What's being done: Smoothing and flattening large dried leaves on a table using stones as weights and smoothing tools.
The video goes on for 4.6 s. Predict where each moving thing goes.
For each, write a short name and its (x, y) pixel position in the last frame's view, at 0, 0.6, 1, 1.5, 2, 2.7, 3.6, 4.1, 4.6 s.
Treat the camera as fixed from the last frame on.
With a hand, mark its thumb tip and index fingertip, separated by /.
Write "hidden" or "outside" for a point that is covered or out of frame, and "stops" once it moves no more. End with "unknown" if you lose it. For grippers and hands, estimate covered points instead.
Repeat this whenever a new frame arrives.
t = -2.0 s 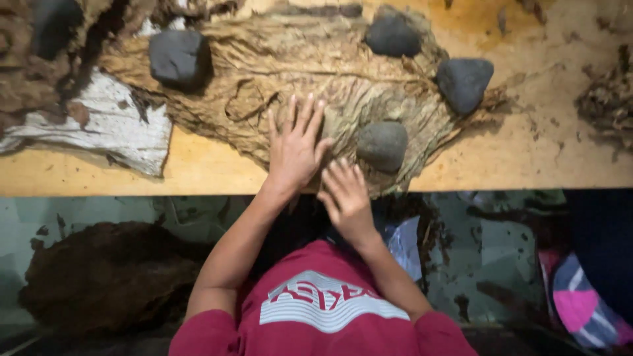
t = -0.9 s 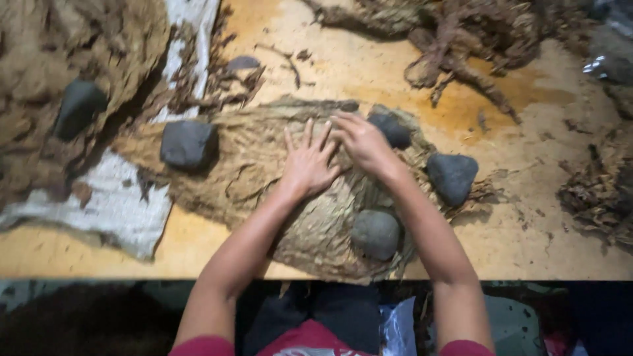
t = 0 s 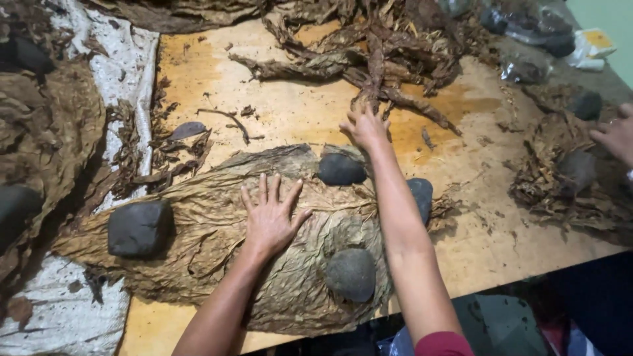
crumpled dried tobacco leaf: (375, 65) (376, 61) (393, 54) (235, 221) (268, 231) (260, 213) (276, 237) (283, 218) (286, 236)
left hand: (310, 209)/(301, 184) (312, 208)/(302, 183) (311, 202)/(302, 176) (268, 176)/(254, 161) (224, 186)/(245, 196) (261, 241)/(252, 194) (273, 208)/(269, 205) (271, 206)/(260, 189) (261, 200)/(259, 192)
right hand: (336, 125)/(343, 114) (366, 111)/(363, 106) (398, 77)/(390, 83) (226, 318)/(205, 307) (324, 244)/(315, 221) (284, 220)/(291, 225) (273, 209)/(281, 193) (295, 185)/(293, 177) (287, 215)/(281, 191)

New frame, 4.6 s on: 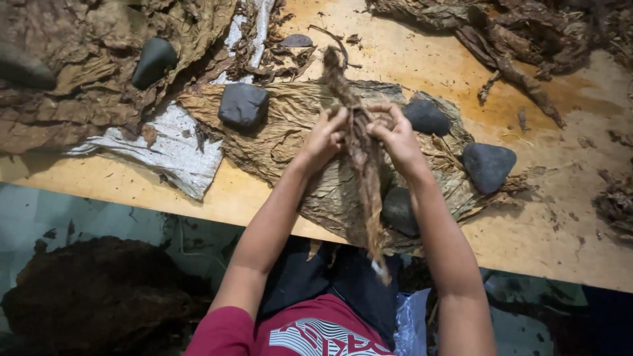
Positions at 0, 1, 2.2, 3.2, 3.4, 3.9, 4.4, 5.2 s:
crumpled dried tobacco leaf: (360, 148) (359, 132) (352, 148) (356, 137) (354, 134) (331, 118) (385, 122) (371, 114)
left hand: (348, 111)/(344, 108) (347, 109)/(342, 97) (351, 115)/(360, 119) (293, 95)/(300, 92) (287, 92)/(293, 86) (297, 95)/(297, 83) (363, 140)/(360, 106) (338, 109)/(336, 94)
right hand: (367, 131)/(368, 109) (385, 111)/(382, 114) (364, 126)/(375, 109) (441, 109)/(441, 103) (437, 102)/(440, 102) (356, 143)/(364, 141) (376, 116)/(412, 84) (419, 96)/(425, 89)

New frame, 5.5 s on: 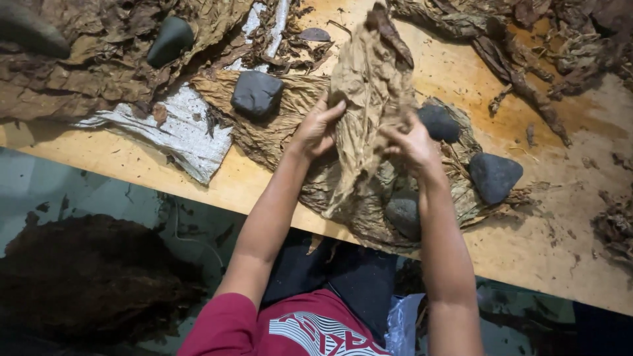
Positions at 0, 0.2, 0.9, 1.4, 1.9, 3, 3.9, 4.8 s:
crumpled dried tobacco leaf: (369, 104) (376, 102) (379, 106) (378, 101) (379, 112) (392, 116) (371, 118) (361, 108)
left hand: (345, 105)/(342, 83) (355, 114)/(336, 83) (353, 127)/(336, 94) (342, 102)/(328, 69) (327, 111)/(326, 95) (350, 106)/(353, 99) (348, 112)/(351, 104) (353, 113)/(356, 103)
right hand: (384, 124)/(399, 119) (388, 127)/(393, 124) (421, 117)/(432, 105) (440, 105)/(441, 110) (436, 109)/(435, 108) (448, 110)/(459, 114) (412, 125)/(413, 121) (402, 138)/(408, 127)

